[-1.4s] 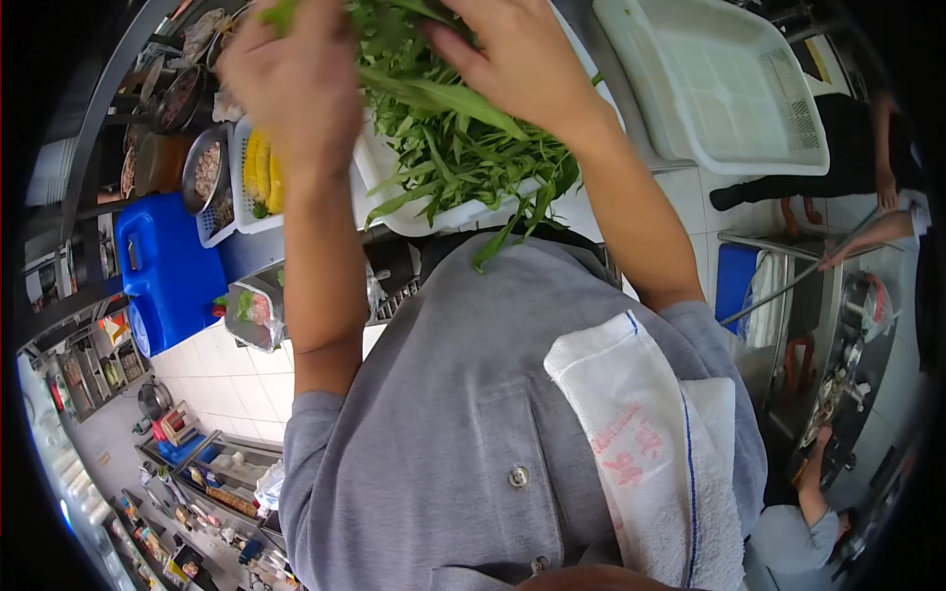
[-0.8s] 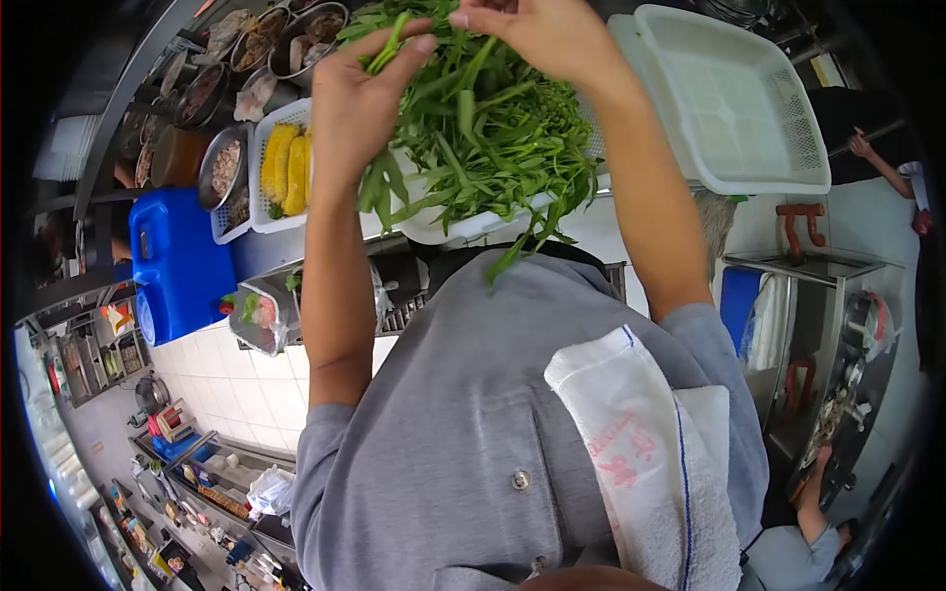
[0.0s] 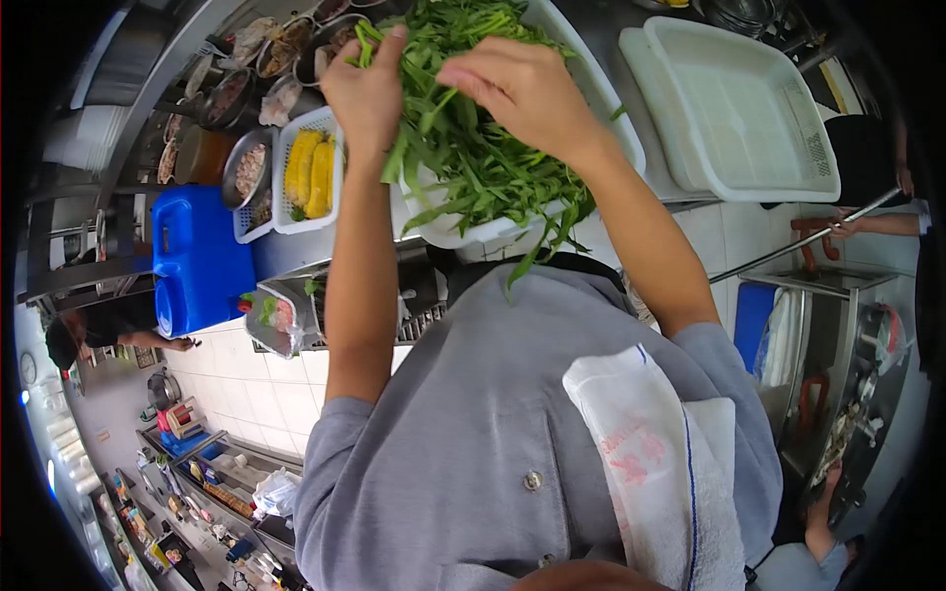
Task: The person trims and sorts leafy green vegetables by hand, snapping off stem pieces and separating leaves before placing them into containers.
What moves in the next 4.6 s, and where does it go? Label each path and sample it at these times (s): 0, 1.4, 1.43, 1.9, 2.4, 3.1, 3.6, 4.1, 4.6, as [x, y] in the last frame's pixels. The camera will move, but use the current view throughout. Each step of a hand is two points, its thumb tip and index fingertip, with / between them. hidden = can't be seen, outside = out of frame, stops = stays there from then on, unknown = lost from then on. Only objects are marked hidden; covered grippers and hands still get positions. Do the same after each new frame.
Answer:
bunch of water spinach: [406, 111] [443, 101] [438, 95] [374, 79] [409, 124] [434, 155] [451, 111] [427, 108] [369, 101]
water spinach stalk: hidden hidden hidden hidden hidden hidden hidden [496, 116] [564, 56]
left hand: [400, 27]/[396, 49] [455, 8]/[460, 9] [446, 4]/[451, 5] [305, 10]/outside [441, 34]/[435, 38] [468, 96]/[462, 89] [478, 62]/[466, 67] [418, 34]/[424, 26] [326, 34]/[337, 24]
right hand: [449, 83]/[455, 75] outside outside [544, 25]/[535, 26] [465, 16]/[461, 3] [551, 139]/[546, 131] [503, 37]/[503, 31] [535, 113]/[525, 103] [635, 51]/[612, 34]

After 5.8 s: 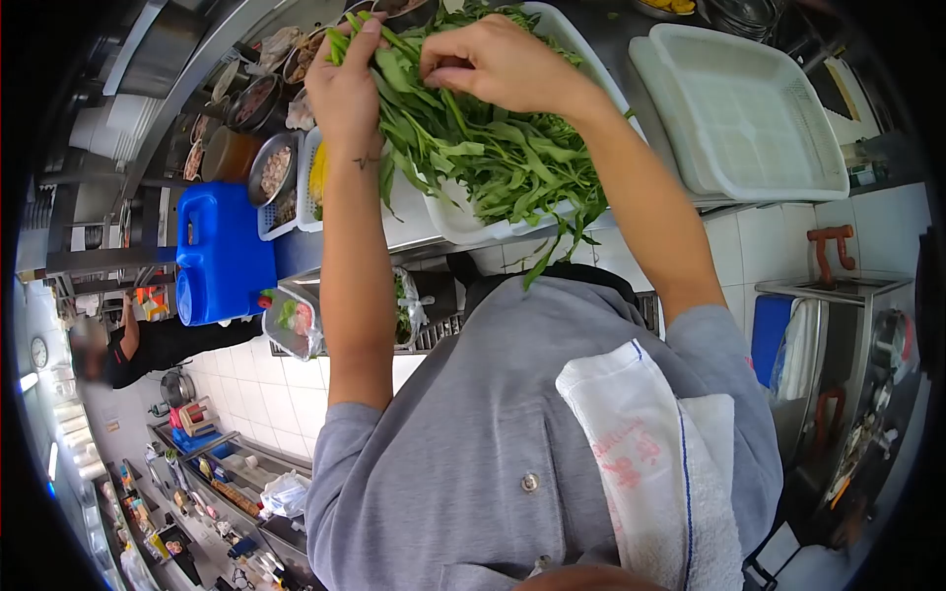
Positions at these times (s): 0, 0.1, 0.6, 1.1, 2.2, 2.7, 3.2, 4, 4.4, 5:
bunch of water spinach: [406, 103] [395, 109] [370, 95] [483, 104] [375, 106] [368, 96] [393, 121] [429, 158] [515, 170] [447, 197]
water spinach stalk: hidden [472, 103] [540, 65] hidden hidden hidden hidden hidden hidden hidden
water spinach stalk: hidden hidden hidden hidden [466, 119] [524, 74] hidden hidden hidden hidden
left hand: [368, 21]/[375, 15] [350, 24]/[360, 16] [301, 19]/[315, 4] [494, 29]/[483, 20] [331, 24]/[329, 28] [340, 4]/outside unknown
right hand: [437, 82]/[425, 70] [461, 78]/[458, 69] [558, 9]/outside [531, 16]/[535, 12] [520, 126]/[519, 116] [558, 9]/[557, 9] unknown

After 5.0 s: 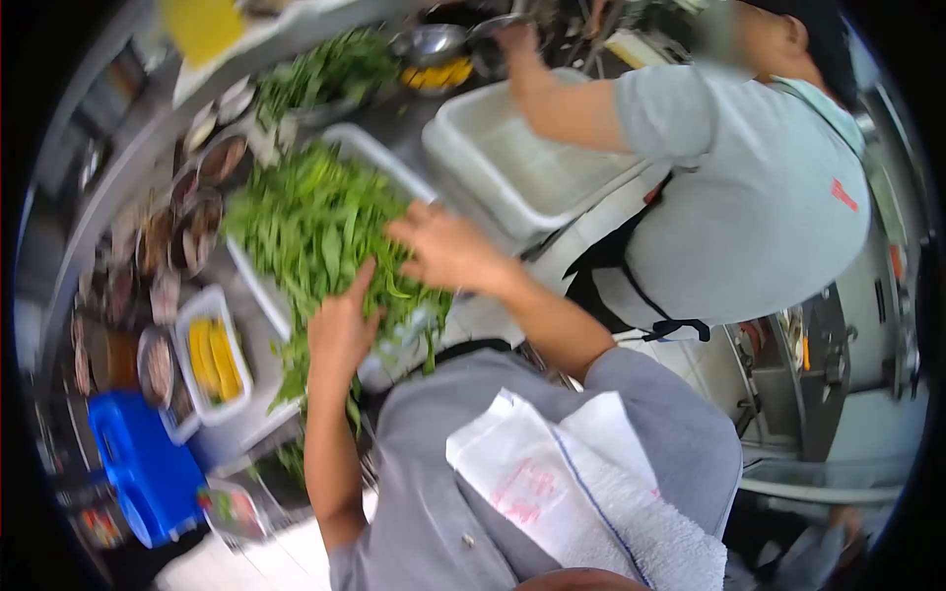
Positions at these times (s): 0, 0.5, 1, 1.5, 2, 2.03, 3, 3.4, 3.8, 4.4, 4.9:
bunch of water spinach: [318, 355] [289, 382] [280, 425] [312, 366] [289, 381] [290, 380] [259, 340] [299, 303] [235, 344] [262, 355] [311, 305]
water spinach stalk: hidden hidden hidden hidden hidden hidden [306, 236] [303, 272] [354, 243] hidden hidden
left hand: [374, 305]/[367, 268] [326, 327]/[307, 289] [306, 336]/[298, 320] [305, 316]/[291, 308] [349, 366]/[354, 330] [346, 369]/[352, 330] [235, 291]/[220, 278] [290, 233]/[281, 218] [175, 285]/[171, 272] [214, 281]/[205, 268] [310, 201]/[302, 172]
right hand: [407, 262]/[398, 237] [357, 282]/[329, 260] [398, 251]/[374, 228] [354, 251]/[344, 243] [345, 301]/[330, 297] [345, 302]/[332, 298] [310, 173]/[308, 172] [283, 204]/[275, 199] [337, 159]/[331, 155] [393, 244]/[389, 231] [348, 178]/[344, 172]

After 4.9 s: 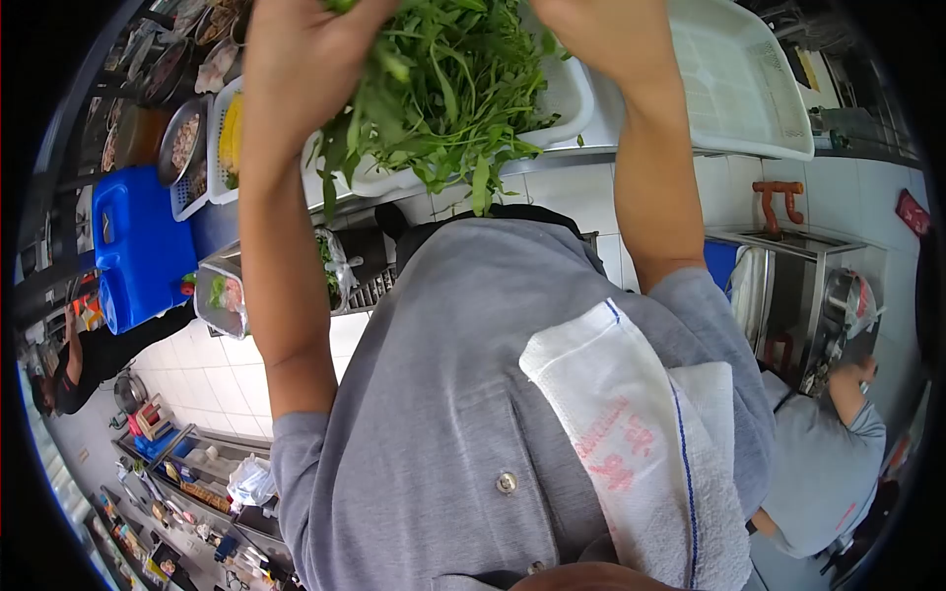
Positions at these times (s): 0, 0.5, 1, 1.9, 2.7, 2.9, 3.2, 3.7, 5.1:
bunch of water spinach: [370, 89] [216, 131] [252, 150] [341, 167] [277, 82] [323, 70] [277, 108] [360, 165] [377, 113]
left hand: outside [133, 63]/[129, 36] [209, 60]/[217, 49] [364, 98]/[362, 87] outside outside [263, 1]/outside [400, 103]/[397, 79] [399, 40]/[394, 32]
right hand: outside [409, 33]/[410, 31] outside [419, 131]/[416, 117] outside outside [399, 8]/outside [468, 81]/[446, 40] [426, 19]/[412, 9]

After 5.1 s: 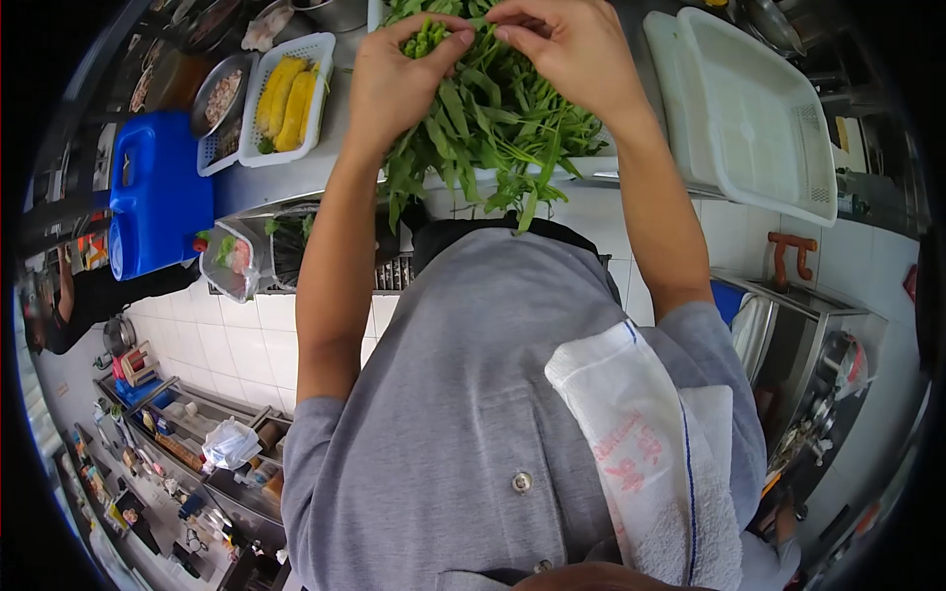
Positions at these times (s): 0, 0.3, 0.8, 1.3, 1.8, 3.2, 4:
bunch of water spinach: [440, 111] [447, 121] [444, 122] [345, 66] [491, 67] [451, 128] [298, 53]
left hand: [479, 43]/[472, 32] [481, 50]/[475, 31] [467, 40]/[462, 25] outside outside [506, 69]/[490, 45] outside
right hand: [512, 29]/[499, 16] [517, 37]/[499, 24] [513, 36]/[508, 27] outside outside [537, 61]/[540, 50] outside

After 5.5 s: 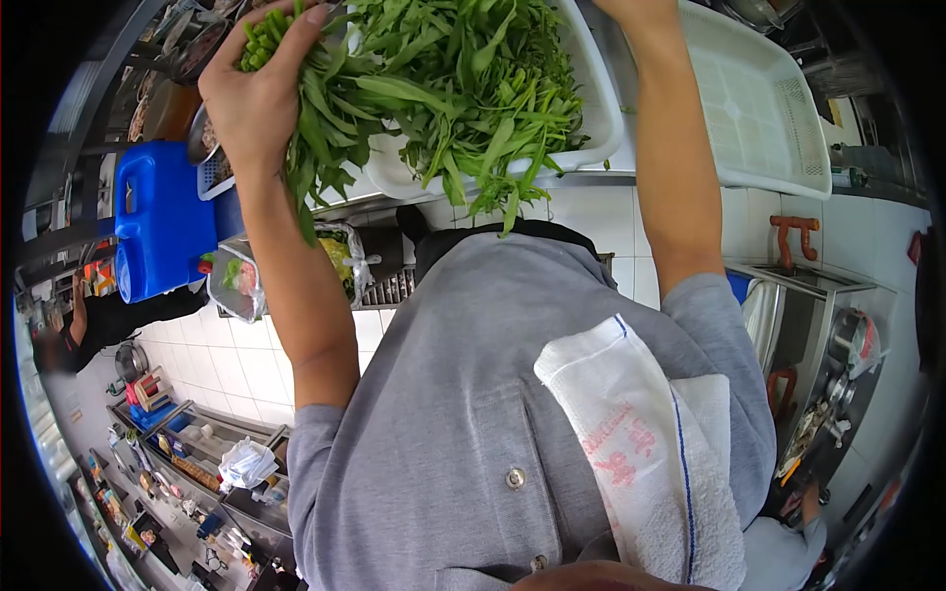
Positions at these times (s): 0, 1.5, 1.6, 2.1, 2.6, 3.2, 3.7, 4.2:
bunch of water spinach: [328, 111] [367, 115] [363, 117] [369, 119] [368, 103] [275, 103] [379, 97] [312, 96]
left hand: [320, 7]/[302, 3] [325, 73]/[331, 52] [320, 74]/[325, 53] [324, 83]/[329, 59] [329, 8]/outside [208, 34]/[206, 29] outside [242, 19]/[245, 11]
right hand: outside [400, 43]/[391, 42] [401, 40]/[396, 42] [394, 69]/[400, 74] outside [426, 161]/[418, 151] outside [564, 209]/[574, 198]

